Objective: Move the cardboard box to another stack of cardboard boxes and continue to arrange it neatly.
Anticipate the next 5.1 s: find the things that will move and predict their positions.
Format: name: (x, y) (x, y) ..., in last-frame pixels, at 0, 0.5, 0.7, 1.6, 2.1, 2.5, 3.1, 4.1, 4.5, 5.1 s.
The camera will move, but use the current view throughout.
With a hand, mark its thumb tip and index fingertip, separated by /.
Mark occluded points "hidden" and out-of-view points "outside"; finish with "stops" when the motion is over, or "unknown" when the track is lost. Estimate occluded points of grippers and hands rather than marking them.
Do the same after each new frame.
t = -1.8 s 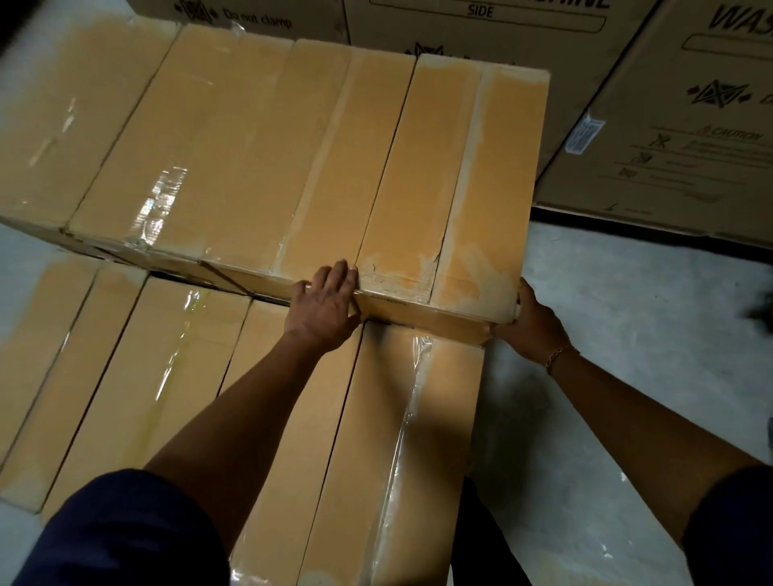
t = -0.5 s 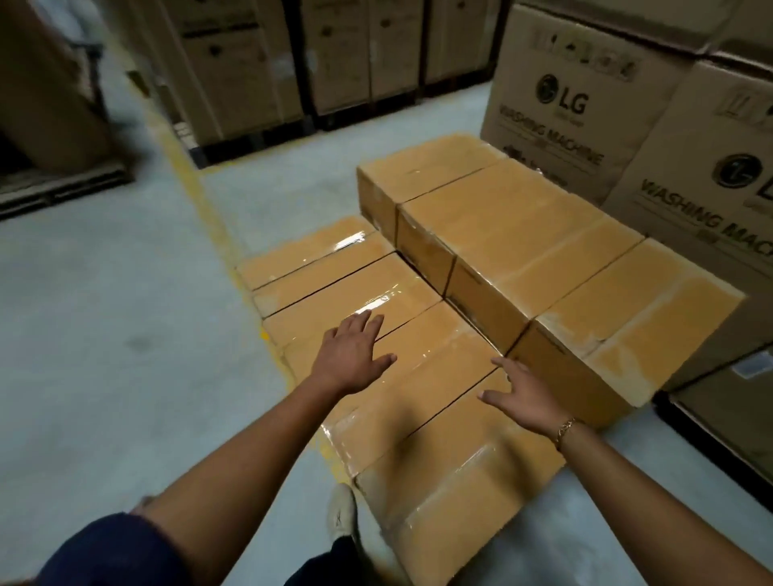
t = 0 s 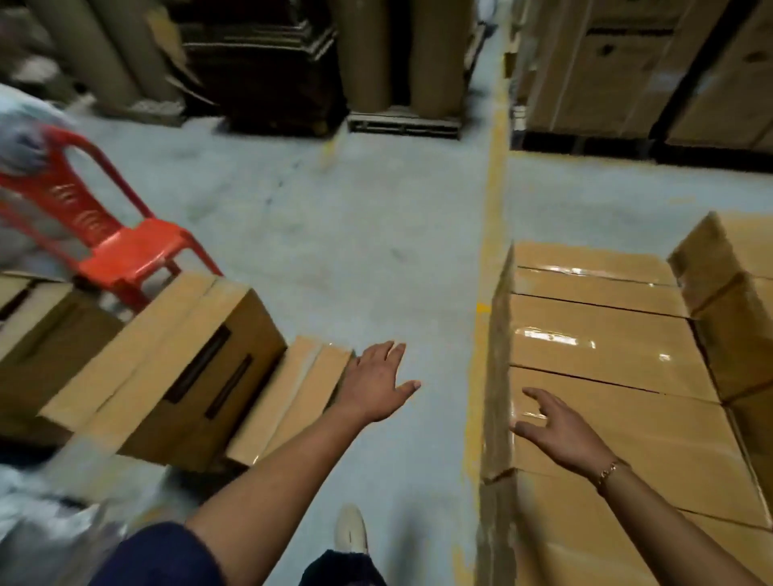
taped cardboard box: (163, 362) (163, 362) (163, 362) (163, 362) (174, 352) (179, 348) (316, 369) (617, 558) (633, 555) (625, 549)
left hand: (418, 377)/(400, 340) (222, 375)/(205, 353) (178, 366)/(159, 350) (89, 358)/(77, 356) (107, 352)/(100, 361) (113, 348)/(114, 347) (252, 344)/(259, 328) (568, 459)/(579, 442) (585, 461)/(603, 458) (513, 466)/(561, 439)
right hand: (510, 425)/(521, 391) (309, 377)/(322, 351) (259, 371)/(273, 349) (142, 380)/(166, 378) (153, 381)/(166, 386) (158, 373)/(192, 361) (288, 420)/(324, 406) outside outside (497, 553)/outside

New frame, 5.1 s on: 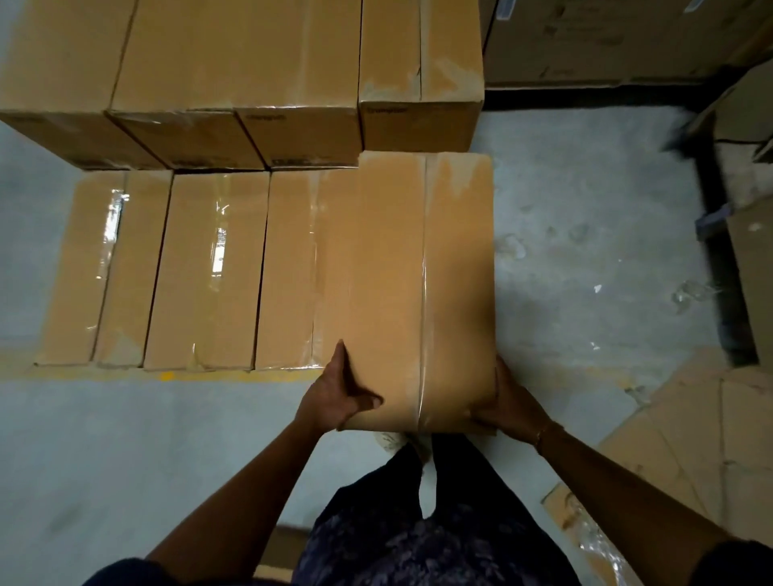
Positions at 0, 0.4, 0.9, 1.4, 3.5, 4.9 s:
taped cardboard box: (423, 290) (423, 289) (426, 252) (427, 232) hidden (425, 240)
left hand: (385, 405)/(341, 341) (382, 437)/(338, 357) (391, 392)/(341, 324) (390, 367)/(343, 305) unknown
right hand: (463, 415)/(489, 351) (465, 438)/(496, 361) (472, 393)/(497, 326) (473, 366)/(500, 300) unknown

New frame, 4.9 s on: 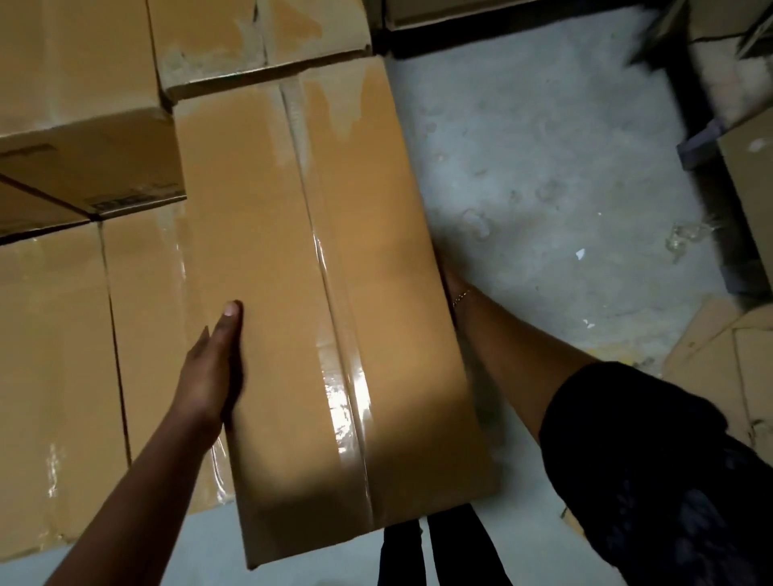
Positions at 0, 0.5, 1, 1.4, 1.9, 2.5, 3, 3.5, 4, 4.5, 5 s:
taped cardboard box: (329, 302) (315, 301) (324, 295) (333, 321) (328, 316) stops
left hand: (226, 304)/(248, 310) (230, 309)/(243, 319) (247, 376)/(241, 382) (243, 557)/(230, 512) outside outside outside outside outside outside outside

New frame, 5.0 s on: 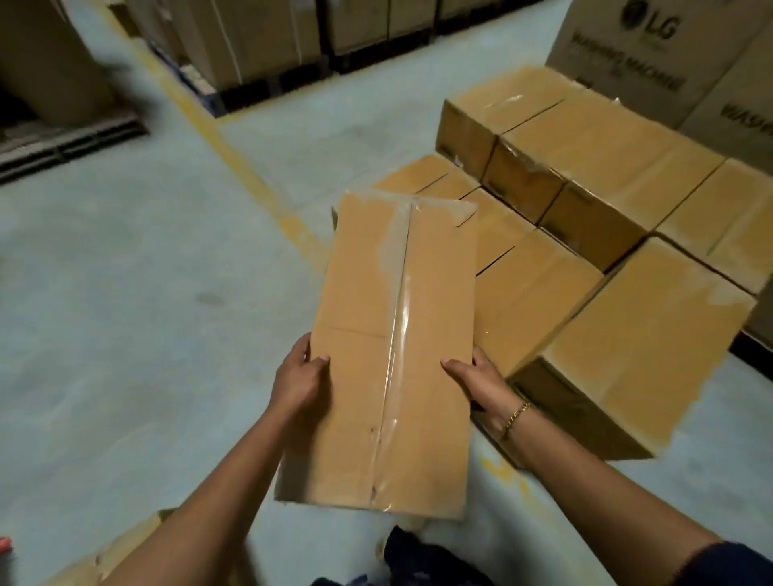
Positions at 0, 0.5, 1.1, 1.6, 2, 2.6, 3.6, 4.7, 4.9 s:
cardboard box with clear tape: (393, 350) (467, 335) (468, 348) (467, 348) (466, 346) (493, 323) (497, 324) (531, 298) (533, 297)
left hand: (322, 352)/(319, 332) (424, 293)/(426, 279) (441, 280)/(446, 273) (456, 300)/(450, 289) (422, 335)/(422, 311) (438, 325)/(444, 295) (414, 331)/(431, 296) (460, 296)/(468, 268) (463, 295)/(469, 268)
right hand: (444, 361)/(450, 349) (521, 333)/(532, 331) (509, 330)/(530, 338) (478, 367)/(508, 374) (433, 401)/(479, 403) (474, 371)/(513, 370) (470, 403)/(530, 388) (525, 349)/(572, 338) (526, 348)/(567, 339)

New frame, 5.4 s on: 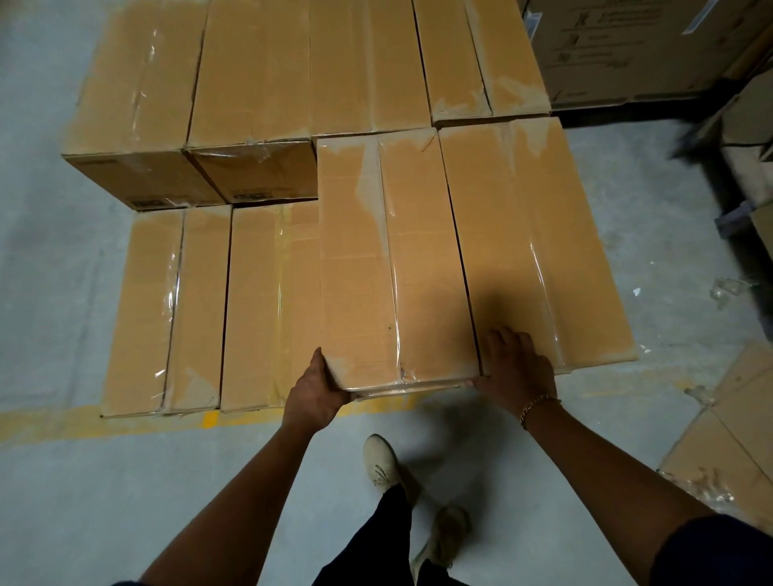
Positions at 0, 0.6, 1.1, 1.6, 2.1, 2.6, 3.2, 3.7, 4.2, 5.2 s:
left hand: (360, 394)/(330, 352) (356, 409)/(329, 361) (369, 419)/(318, 380) outside/(222, 561) outside outside outside outside outside outside
right hand: (469, 381)/(487, 333) (477, 386)/(487, 340) (511, 403)/(507, 340) (415, 509)/(382, 419) outside outside outside outside outside outside

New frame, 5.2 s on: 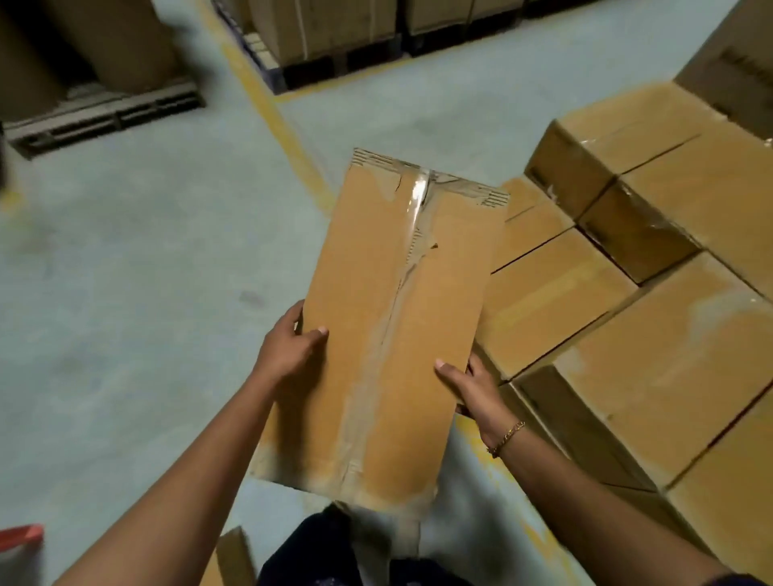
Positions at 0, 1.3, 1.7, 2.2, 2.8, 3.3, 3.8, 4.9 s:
cardboard box with torn tape: (380, 332) (501, 313) (508, 311) (506, 309) (519, 304) (555, 282) (576, 270) (583, 265)
left hand: (323, 326)/(311, 299) (471, 277)/(484, 260) (470, 294)/(481, 267) (387, 331)/(423, 277) (403, 317)/(434, 275) (444, 295)/(468, 259) (466, 284)/(486, 247) (474, 280)/(494, 245)
right hand: (436, 364)/(441, 351) (521, 337)/(562, 355) (492, 353)/(542, 365) (431, 405)/(500, 398) (449, 395)/(513, 400) (489, 375)/(562, 374) (518, 352)/(591, 351) (534, 348)/(593, 345)

